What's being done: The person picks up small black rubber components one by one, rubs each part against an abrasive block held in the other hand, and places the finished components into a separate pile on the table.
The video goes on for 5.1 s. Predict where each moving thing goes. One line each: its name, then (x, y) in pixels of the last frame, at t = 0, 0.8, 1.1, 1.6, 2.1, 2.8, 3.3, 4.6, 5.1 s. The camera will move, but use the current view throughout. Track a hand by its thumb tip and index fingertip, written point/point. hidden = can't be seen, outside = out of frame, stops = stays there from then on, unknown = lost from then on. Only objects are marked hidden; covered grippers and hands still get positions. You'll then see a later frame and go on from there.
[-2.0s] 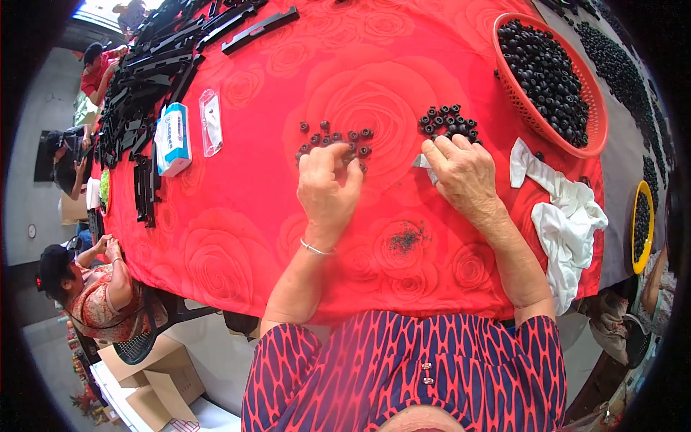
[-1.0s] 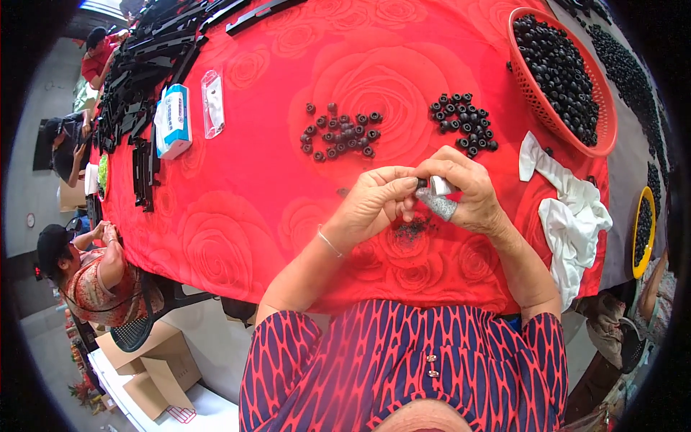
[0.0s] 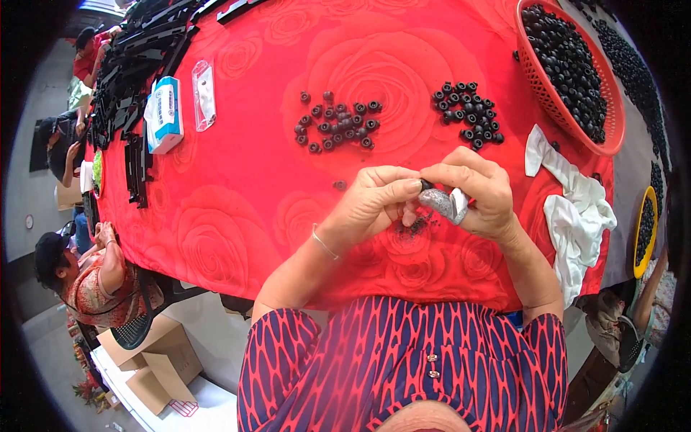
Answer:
small blade tool with white wrapped handle: (458, 201) (431, 158) (431, 158) (431, 160) (431, 160) (428, 156) (448, 143) (432, 162) (431, 164)
small black rubber cap: (425, 185) (413, 165) (414, 166) (415, 168) stops
left hand: (410, 185)/(425, 182) (398, 169)/(411, 157) (400, 173)/(411, 158) (401, 176)/(411, 159) (402, 176)/(413, 161) (412, 178)/(414, 162) (410, 177)/(416, 166) (403, 172)/(415, 162) (402, 171)/(415, 165)
right hand: (425, 201)/(428, 172) (441, 175)/(434, 149) (441, 175)/(435, 149) (439, 177)/(435, 152) (438, 177)/(434, 152) (440, 174)/(438, 142) (452, 160)/(457, 129) (439, 178)/(433, 154) (440, 180)/(434, 154)

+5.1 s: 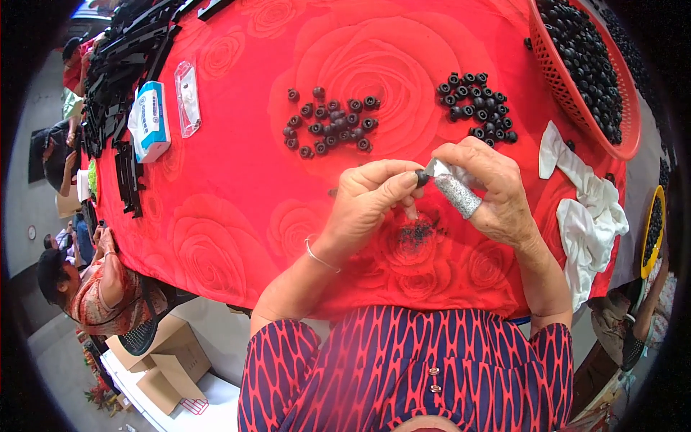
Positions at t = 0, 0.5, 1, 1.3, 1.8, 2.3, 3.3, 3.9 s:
small blade tool with white wrapped handle: (437, 167) (437, 170) (436, 194) (433, 193) (434, 197) (444, 115) (453, 176) (452, 186)
small black rubber cap: (421, 178) (421, 182) (410, 169) (419, 180) (408, 168) (379, 173) (327, 183) (327, 183)
left hand: (404, 176)/(419, 168) (405, 177)/(421, 174) (395, 167)/(411, 168) (403, 175)/(417, 175) (392, 162)/(403, 158) (343, 133)/(332, 123) (404, 162)/(416, 158) (410, 176)/(423, 180)
right hand: (447, 184)/(441, 156) (446, 185)/(439, 159) (440, 206)/(433, 183) (428, 205)/(427, 170) (427, 203)/(440, 178) (459, 120)/(462, 110) (421, 196)/(423, 165) (426, 196)/(426, 170)

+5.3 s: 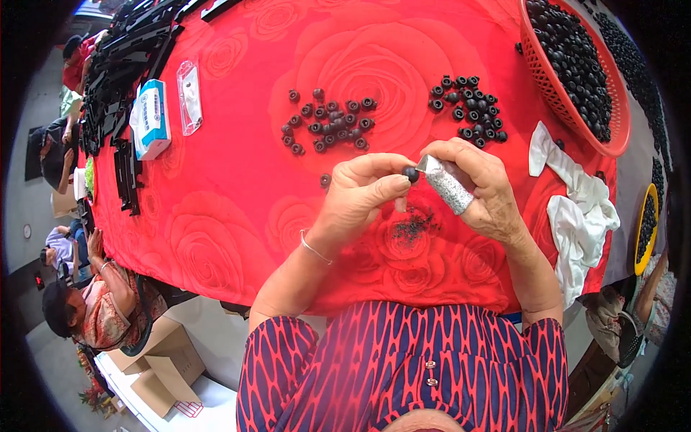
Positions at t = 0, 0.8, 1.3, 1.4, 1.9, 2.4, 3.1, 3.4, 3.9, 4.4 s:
small blade tool with white wrapped handle: (429, 164) (428, 166) (428, 163) (428, 163) (419, 186) (424, 197) (453, 136) (439, 164) (442, 198) (448, 208)
small black rubber cap: (410, 174) (412, 174) (412, 171) (412, 169) (404, 160) (416, 184) hidden hidden hidden hidden
small black rubber cap: hidden hidden hidden hidden hidden hidden hidden (436, 152) (412, 178) (420, 198)
left hand: (398, 181)/(407, 161) (402, 183)/(410, 163) (400, 175)/(410, 158) (402, 174)/(411, 158) (391, 164)/(406, 156) (403, 174)/(414, 174) (348, 139)/(342, 132) (350, 134)/(342, 127) (396, 172)/(413, 165) (406, 194)/(418, 193)
right hand: (438, 183)/(429, 153) (438, 183)/(429, 155) (436, 181)/(429, 154) (437, 180)/(430, 153) (430, 197)/(420, 172) (421, 202)/(419, 169) (466, 140)/(471, 135) (442, 156)/(452, 147) (421, 198)/(418, 168) (419, 215)/(422, 189)

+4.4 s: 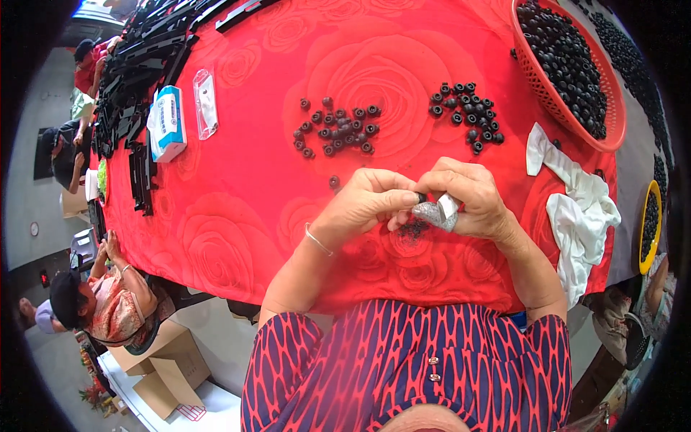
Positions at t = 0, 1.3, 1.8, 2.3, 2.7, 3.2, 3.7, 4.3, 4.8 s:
small blade tool with white wrapped handle: (447, 206) (428, 165) (428, 166) (428, 166) (427, 168) (426, 168) (446, 175) (432, 201) (441, 166)
small black rubber cap: (421, 198) (413, 173) (413, 174) (415, 174) (417, 177) (417, 177) (412, 172) (417, 178) (414, 171)
left hand: (407, 193)/(419, 193) (406, 182)/(410, 165) (405, 180)/(411, 165) (405, 180)/(412, 166) (405, 178)/(414, 168) (405, 178)/(416, 169) (398, 172)/(411, 164) (405, 177)/(418, 171) (401, 172)/(412, 162)
right hand: (421, 213)/(423, 188) (432, 177)/(428, 154) (432, 180)/(429, 155) (435, 180)/(429, 155) (435, 182)/(429, 158) (434, 179)/(429, 159) (429, 193)/(429, 160) (422, 204)/(424, 175) (434, 180)/(435, 152)

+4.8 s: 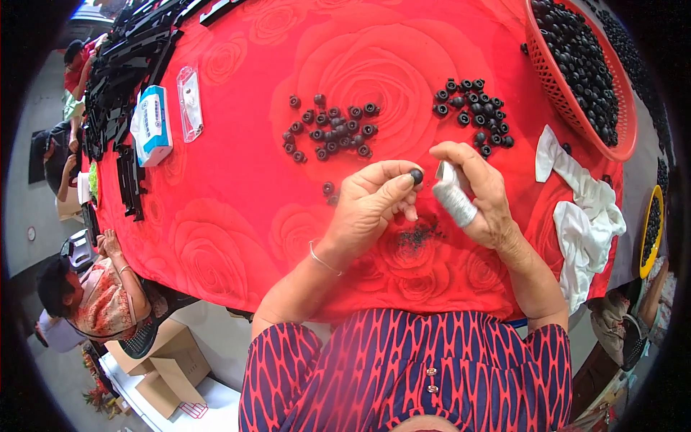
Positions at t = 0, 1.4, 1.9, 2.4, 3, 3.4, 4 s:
small blade tool with white wrapped handle: (446, 172) (440, 186) (435, 194) (432, 103) (437, 188) (442, 196) (449, 197)
small black rubber cap: (416, 176) (421, 180) (414, 175) (395, 175) (372, 175) (356, 175) (356, 175)
small black rubber cap: hidden hidden hidden hidden (422, 175) (424, 186) (426, 190)
left hand: (401, 178)/(414, 166) (406, 182)/(416, 171) (403, 176)/(413, 170) (353, 146)/(344, 137) (399, 165)/(416, 166) (410, 178)/(428, 175) (410, 186)/(423, 181)
right hand: (438, 186)/(439, 156) (430, 200)/(427, 166) (426, 195)/(433, 173) (443, 107)/(448, 105) (428, 191)/(432, 172) (428, 204)/(431, 181) (432, 207)/(428, 184)

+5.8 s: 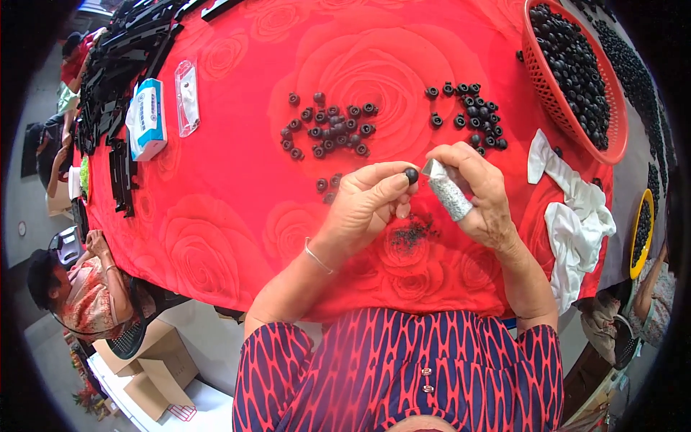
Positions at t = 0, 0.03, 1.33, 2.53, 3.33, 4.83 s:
small blade tool with white wrapped handle: (433, 168) (432, 169) (429, 172) (430, 176) (432, 193) (424, 125)
small black rubber cap: (411, 175) (411, 175) (416, 180) (418, 186) (421, 186) hidden
left hand: (396, 178)/(409, 164) (397, 177)/(409, 163) (400, 184)/(412, 168) (402, 185)/(416, 177) (406, 184)/(417, 179) (340, 135)/(330, 119)
right hand: (437, 187)/(436, 156) (436, 187)/(435, 157) (434, 187)/(431, 158) (437, 191)/(432, 167) (422, 203)/(424, 170) (437, 133)/(442, 128)

